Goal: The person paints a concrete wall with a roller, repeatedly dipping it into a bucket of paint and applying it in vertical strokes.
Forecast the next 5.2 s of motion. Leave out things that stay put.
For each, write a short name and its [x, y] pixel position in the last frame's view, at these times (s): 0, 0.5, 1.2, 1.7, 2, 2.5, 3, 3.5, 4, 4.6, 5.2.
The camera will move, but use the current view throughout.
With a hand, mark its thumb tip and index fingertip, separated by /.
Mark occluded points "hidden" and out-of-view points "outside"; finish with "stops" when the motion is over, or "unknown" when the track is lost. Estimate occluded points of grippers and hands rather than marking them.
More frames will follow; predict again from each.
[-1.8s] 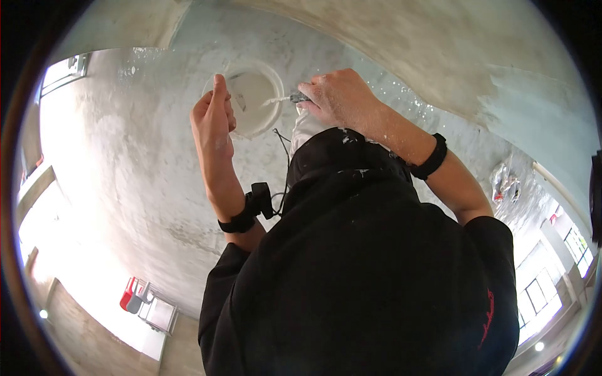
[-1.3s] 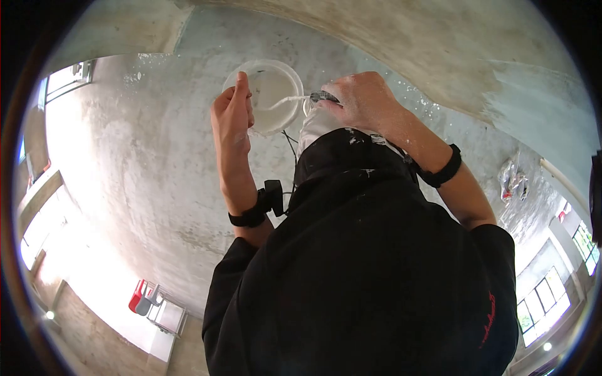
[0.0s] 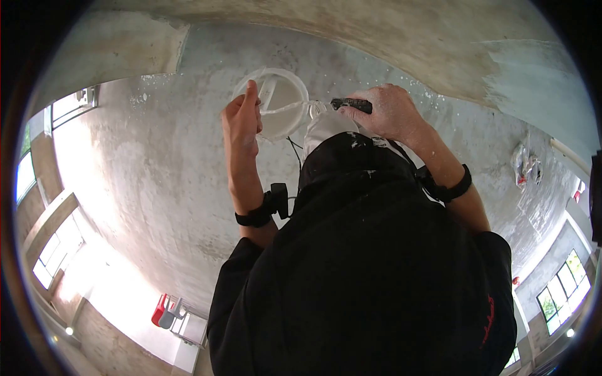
white paint bucket: [273, 103] [280, 104] [283, 103] [286, 101] [286, 101] [287, 98] [288, 96] [294, 92] [298, 92] [300, 94] [301, 96]
paint roller with black handle: [302, 103] [307, 105] [309, 109] [311, 107] [312, 102] [312, 102] [312, 104] [321, 98] [327, 98] [330, 101] [328, 105]
left hand: [250, 82]/[260, 106] [260, 81]/[267, 104] [264, 80]/[271, 102] [266, 79]/[273, 100] [268, 78]/[275, 99] [269, 77]/[276, 97] [271, 75]/[278, 95] [278, 70]/[284, 91] [283, 69]/[288, 91] stops
right hand: [345, 114]/[352, 104] [348, 115]/[355, 107] [351, 118]/[352, 109] [353, 116]/[359, 106] [355, 113]/[361, 103] [354, 114]/[360, 105] [353, 111]/[358, 103] [362, 108]/[368, 105] [367, 114]/[374, 109] [370, 117]/[377, 114] [366, 120]/[372, 113]

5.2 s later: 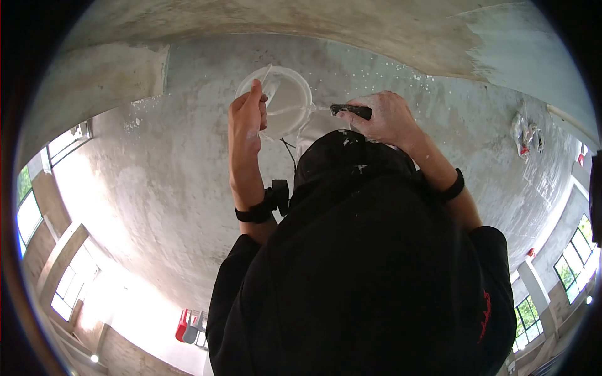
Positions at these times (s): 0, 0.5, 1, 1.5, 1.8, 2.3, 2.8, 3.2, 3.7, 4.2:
white paint bucket: [277, 102] [272, 99] [292, 88] [315, 89] [321, 92] [308, 91] [306, 89] [308, 92] [307, 91] [306, 86]
paint roller with black handle: [305, 107] [340, 101] [500, 65] hidden hidden hidden hidden [495, 32] [515, 31] hidden
left hand: [256, 80]/[265, 100] [246, 72]/[258, 93] [261, 56]/[266, 79] [296, 50]/[292, 72] [307, 49]/[301, 71] [291, 51]/[289, 73] [286, 50]/[286, 72] [290, 50]/[289, 71] stops
right hand: [345, 116]/[352, 108] [397, 120]/[399, 111] [492, 115]/[498, 115] [561, 123]/[564, 127] unknown

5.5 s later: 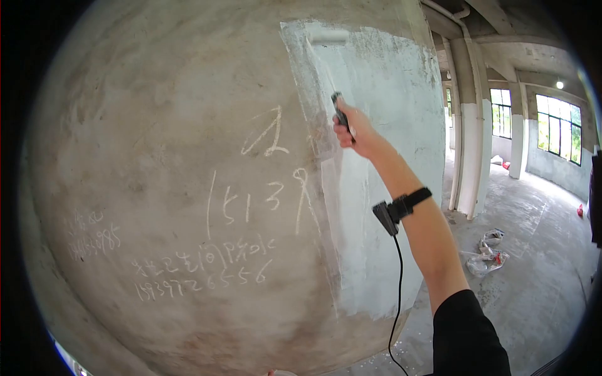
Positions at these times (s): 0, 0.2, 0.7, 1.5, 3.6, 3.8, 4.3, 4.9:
white paint bucket: [283, 373] [286, 375] outside outside outside outside outside outside
paint roller with black handle: [325, 69] [336, 120] [350, 244] [352, 305] [340, 233] [348, 265] [346, 254] [298, 86]
left hand: [267, 344]/[273, 355] [270, 350]/[275, 360] [276, 371]/outside outside [278, 375]/outside [281, 374]/outside outside [276, 375]/outside
right hand: [340, 97]/[339, 122] [354, 156]/[353, 181] [363, 275]/[361, 293] [357, 336]/[362, 340] [352, 260]/[355, 282] [359, 290]/[360, 305] [355, 287]/[358, 283] [310, 124]/[314, 125]

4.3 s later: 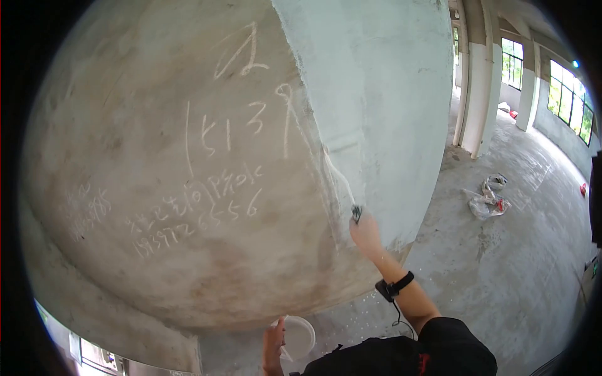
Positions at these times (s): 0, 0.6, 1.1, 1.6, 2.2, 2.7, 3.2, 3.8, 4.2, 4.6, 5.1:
white paint bucket: [294, 337] [290, 338] [280, 331] [284, 333] [293, 332] [293, 326] [285, 327] [289, 335] [292, 334] [294, 335] [297, 336]
paint roller with black handle: [342, 180] outside [274, 1] [344, 172] [358, 211] [346, 51] outside [368, 184] [363, 254] [364, 252] [366, 161]
left hand: [281, 318]/[285, 330] [276, 318]/[279, 330] [264, 316]/[270, 326] [268, 319]/[272, 332] [278, 317]/[282, 326] [276, 307]/[281, 316] [269, 306]/[274, 316] [271, 318]/[276, 329] [274, 316]/[278, 329] unknown
right hand: [353, 217]/[357, 213] [292, 35]/[297, 37] [290, 52]/[302, 54] [356, 210]/[357, 212] [367, 242]/[372, 243] [356, 97]/[361, 94] [350, 20]/[358, 40] [373, 216]/[377, 223] [370, 276]/[375, 282] [370, 276]/[374, 281] [374, 197]/[379, 204]

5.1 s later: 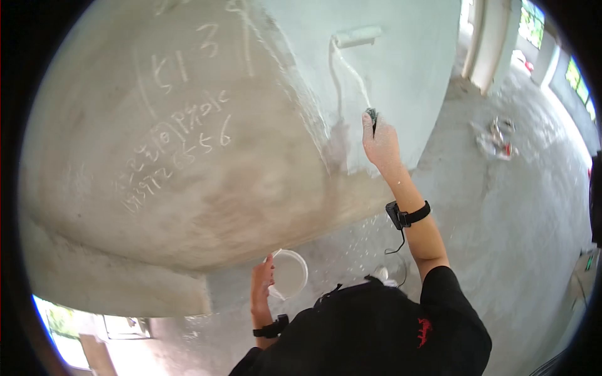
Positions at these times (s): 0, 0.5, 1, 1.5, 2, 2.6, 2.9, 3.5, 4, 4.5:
white paint bucket: [286, 274] [280, 274] [278, 274] [282, 270] [289, 270] [291, 270] [292, 271] [287, 262] [281, 253] [291, 259]
paint roller with black handle: [355, 74] outside outside [330, 141] [350, 195] [343, 154] [357, 73] hidden hidden [376, 87]
left hand: [270, 254]/[273, 268] [266, 252]/[269, 267] [264, 253]/[269, 268] [266, 250]/[271, 265] [274, 249]/[276, 263] [275, 251]/[278, 265] [276, 251]/[277, 265] [271, 237]/[274, 251] [271, 234]/[274, 249] [276, 246]/[275, 262]
right hand: [365, 117]/[371, 125] outside [291, 22]/[312, 30] [342, 177]/[351, 181] [357, 214]/[363, 221] [348, 188]/[354, 195] [362, 115]/[365, 125] outside outside [385, 127]/[389, 135]

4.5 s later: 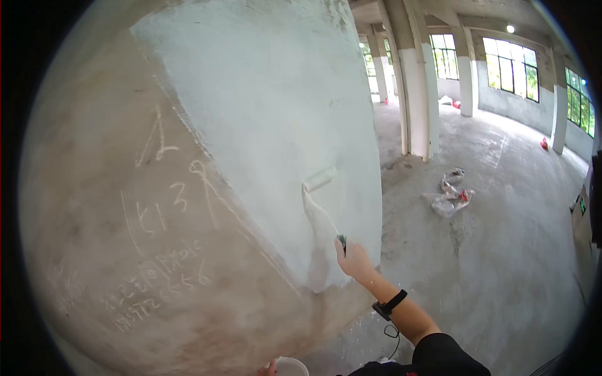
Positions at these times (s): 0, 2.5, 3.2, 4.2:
white paint bucket: [290, 368] hidden [311, 367] [322, 363]
paint roller with black handle: [324, 212] [345, 139] [366, 244] [354, 77]
right hand: [338, 243]/[345, 248] [360, 168]/[365, 175] [380, 264]/[385, 268] [369, 109]/[370, 109]

